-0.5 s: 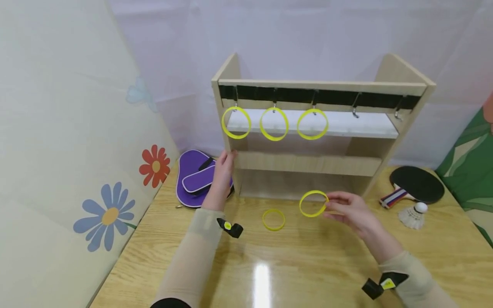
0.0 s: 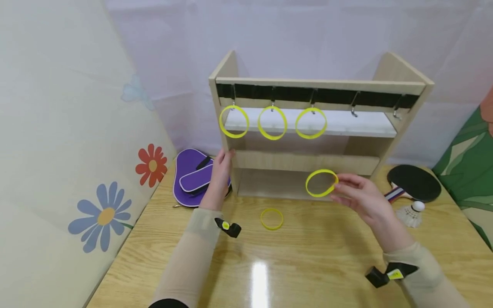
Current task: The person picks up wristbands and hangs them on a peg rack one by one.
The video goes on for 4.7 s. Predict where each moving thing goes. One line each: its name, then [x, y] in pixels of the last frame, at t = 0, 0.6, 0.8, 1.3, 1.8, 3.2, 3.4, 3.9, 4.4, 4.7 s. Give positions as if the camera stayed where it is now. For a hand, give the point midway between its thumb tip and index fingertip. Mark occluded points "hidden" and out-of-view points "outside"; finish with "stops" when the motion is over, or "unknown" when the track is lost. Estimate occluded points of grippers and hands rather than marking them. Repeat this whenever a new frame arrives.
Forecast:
yellow wristband: [322, 183] [338, 152] [346, 142] [356, 126] [351, 126] stops
right hand: [318, 182] [334, 153] [341, 144] [349, 130] [342, 133] [313, 163] [301, 171] [282, 187] [271, 199] [269, 205]

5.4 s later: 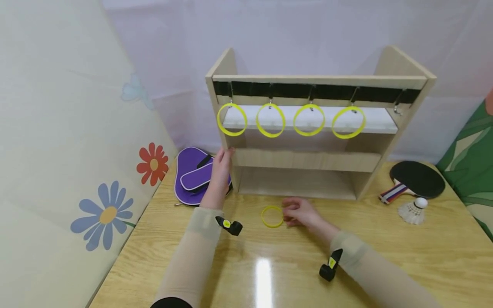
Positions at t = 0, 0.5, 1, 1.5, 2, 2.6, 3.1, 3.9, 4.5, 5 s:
yellow wristband: [272, 216] [272, 216] [273, 218] [282, 218] [305, 209] [331, 200] [367, 172] [400, 126] [397, 124] [391, 126]
right hand: [266, 207] [265, 210] [267, 211] [274, 208] [296, 201] [325, 197] [360, 174] [390, 135] [386, 132] [377, 133]

